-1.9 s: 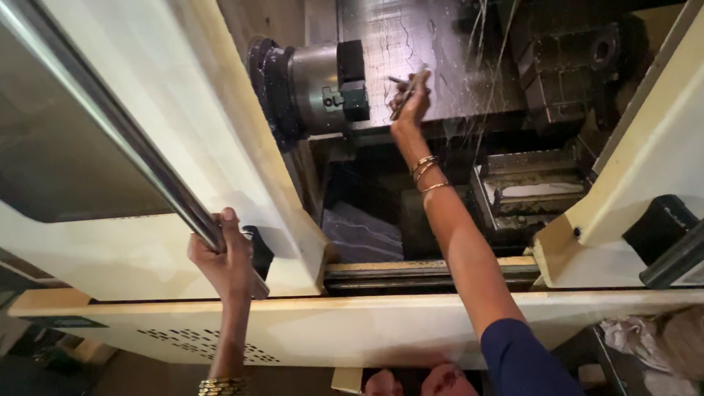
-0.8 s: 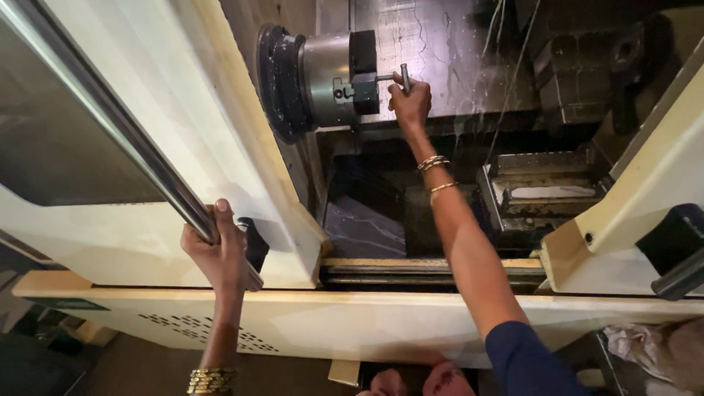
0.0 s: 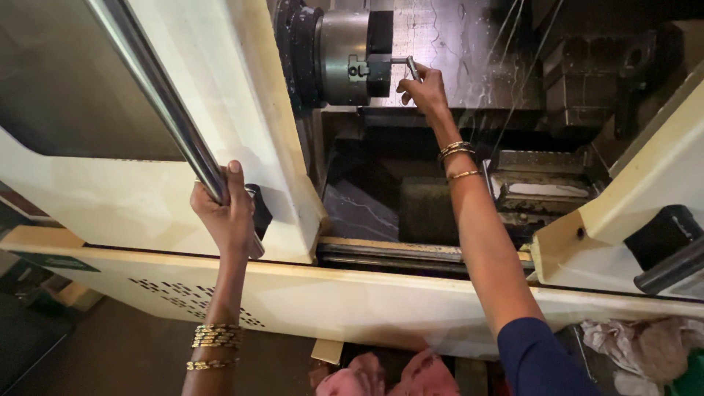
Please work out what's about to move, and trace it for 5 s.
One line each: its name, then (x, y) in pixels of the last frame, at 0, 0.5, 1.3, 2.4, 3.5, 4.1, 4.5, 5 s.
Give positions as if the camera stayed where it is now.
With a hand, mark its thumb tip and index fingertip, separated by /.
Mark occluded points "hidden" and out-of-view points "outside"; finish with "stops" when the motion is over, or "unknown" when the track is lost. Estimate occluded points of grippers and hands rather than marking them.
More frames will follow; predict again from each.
cream sliding machine door with window and bar handle: (143, 116) (140, 109) (221, 166) (310, 142) (398, 134) stops
shiny hollow metal rod: (415, 70) (441, 69) outside hidden (540, 345) (569, 363) (565, 383) outside
left hand: (234, 163)/(233, 185) (235, 160)/(234, 180) (203, 161)/(224, 172) (465, 189)/(431, 167) (591, 213)/(547, 171) (581, 378)/(551, 321) (559, 374)/(533, 324) outside/(561, 350)
right hand: (397, 81)/(396, 73) (400, 102)/(417, 67) outside (603, 378)/(621, 369) (543, 356)/(544, 350) (582, 384)/(582, 360) outside outside

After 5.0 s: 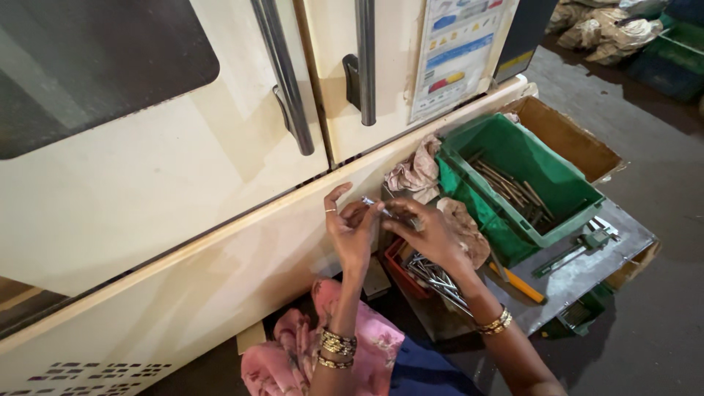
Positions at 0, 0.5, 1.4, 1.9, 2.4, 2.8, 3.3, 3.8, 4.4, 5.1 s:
shiny hollow metal rod: (384, 210) (387, 218) (415, 207) (415, 206) (414, 209) (412, 207) (405, 212) (404, 206) (384, 198) (381, 207)
left hand: (377, 206)/(348, 186) (382, 215)/(358, 191) (417, 228)/(393, 191) (418, 226)/(389, 190) (416, 221)/(388, 189) (412, 223)/(381, 190) (407, 223)/(377, 190) (403, 218)/(374, 189) (388, 212)/(366, 191) (376, 209)/(360, 176)
right hand: (390, 224)/(388, 202) (397, 228)/(398, 214) (414, 203)/(410, 197) (415, 206)/(410, 197) (419, 199)/(408, 201) (407, 210)/(404, 208) (413, 206)/(407, 187) (432, 188)/(428, 178) (424, 210)/(421, 201) (393, 237)/(393, 209)

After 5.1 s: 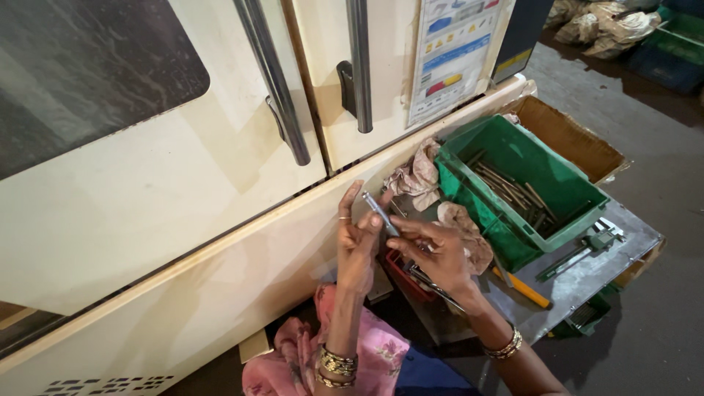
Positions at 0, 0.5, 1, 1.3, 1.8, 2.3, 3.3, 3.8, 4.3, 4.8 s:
shiny hollow metal rod: (381, 215) (390, 229) (396, 240) (384, 217) hidden hidden hidden hidden hidden hidden
stained pinkish rag: (466, 234) (461, 243) (451, 242) (448, 226) (403, 244) (400, 237) (395, 241) (379, 272) (386, 271) (410, 263)
left hand: (376, 218)/(359, 184) (387, 233)/(366, 202) (391, 240)/(379, 220) (389, 225)/(365, 197) (409, 242)/(368, 213) (403, 261)/(373, 236) (401, 261)/(365, 231) (357, 240)/(361, 228) (370, 238)/(379, 227) (392, 207)/(407, 203)
right hand: (393, 245)/(394, 216) (428, 233)/(427, 218) (447, 230)/(440, 218) (461, 212)/(458, 196) (397, 232)/(395, 219) (403, 218)/(396, 223) (405, 219)/(391, 219) (363, 258)/(367, 258) (370, 265)/(367, 250) (405, 229)/(390, 232)

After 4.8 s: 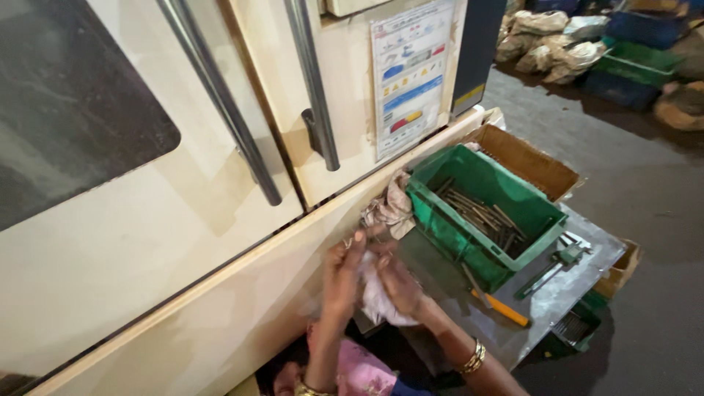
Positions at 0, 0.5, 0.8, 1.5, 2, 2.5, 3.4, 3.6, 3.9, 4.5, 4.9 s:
shiny hollow metal rod: hidden hidden hidden (377, 255) (391, 205) (352, 247) (357, 255) (357, 252) (386, 227) (541, 86) (561, 91)
stained pinkish rag: (382, 290) (398, 268) (381, 281) (433, 270) stops
left hand: (361, 238)/(377, 232) (389, 258)/(362, 223) (360, 262)/(323, 231) (372, 258)/(354, 243) (334, 253)/(299, 242) (349, 250)/(315, 227) (356, 262)/(327, 242) (356, 260)/(324, 241) (366, 263)/(315, 238) (331, 258)/(282, 238) (317, 257)/(268, 243)
right hand: (382, 258)/(370, 262) (402, 244)/(379, 243) (385, 257)/(378, 259) (381, 258)/(372, 227) (387, 228)/(377, 222) (365, 263)/(362, 252) (370, 274)/(361, 255) (368, 274)/(359, 267) (390, 239)/(382, 227) (530, 84)/(547, 74) (554, 87)/(558, 83)

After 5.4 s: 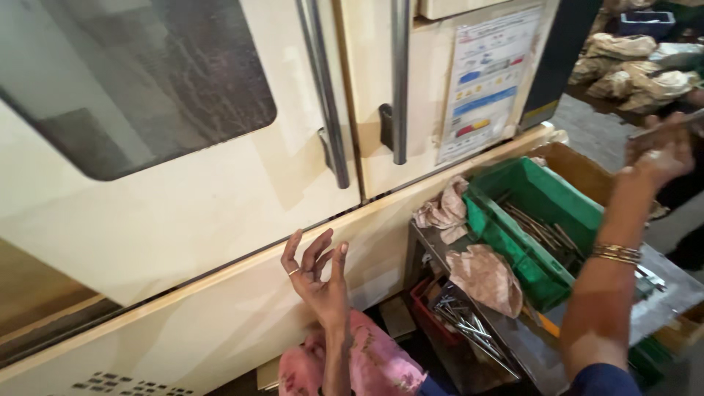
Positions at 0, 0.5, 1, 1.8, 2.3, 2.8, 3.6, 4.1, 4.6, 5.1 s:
left hand: (344, 246)/(300, 232) (315, 245)/(284, 237) (283, 262)/(261, 258) (232, 372)/(214, 376) outside (316, 172)/(282, 148) (353, 111)/(343, 99) (354, 112)/(346, 99) (351, 113)/(343, 103) (343, 120)/(337, 107)
right hand: (687, 113)/(676, 107) (522, 111)/(521, 102) (310, 86)/(322, 97) (326, 146)/(345, 120) (455, 193)/(463, 180) (488, 179)/(501, 201) (485, 179)/(495, 194) (488, 180)/(498, 198) (491, 185)/(502, 198) (559, 203)/(572, 197)

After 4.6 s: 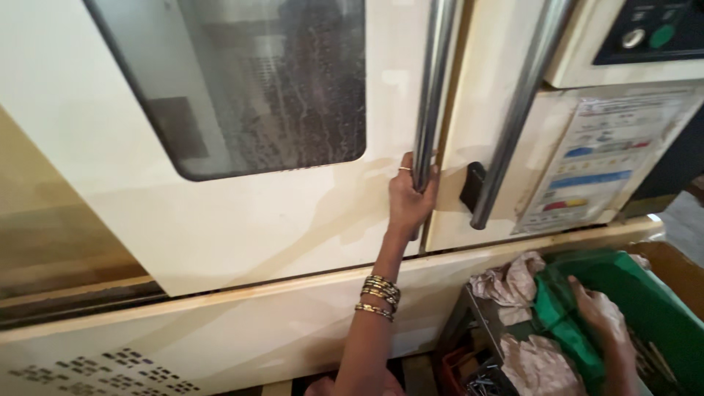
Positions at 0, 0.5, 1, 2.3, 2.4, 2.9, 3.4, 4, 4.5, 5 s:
left hand: (436, 167)/(429, 154) (425, 171)/(422, 157) (426, 168)/(424, 156) (423, 170)/(420, 161) (423, 170)/(420, 162) (424, 170)/(421, 162) (422, 173)/(418, 165) (422, 172)/(418, 165) (422, 173)/(419, 165) (426, 171)/(421, 160)
right hand: (569, 273)/(579, 291) (670, 331)/(690, 327) outside (681, 313)/(698, 323) (689, 305)/outside (667, 313)/(703, 311) (654, 308)/(671, 315) (639, 289)/(646, 297) (656, 271)/(665, 267) (500, 347)/(511, 322)

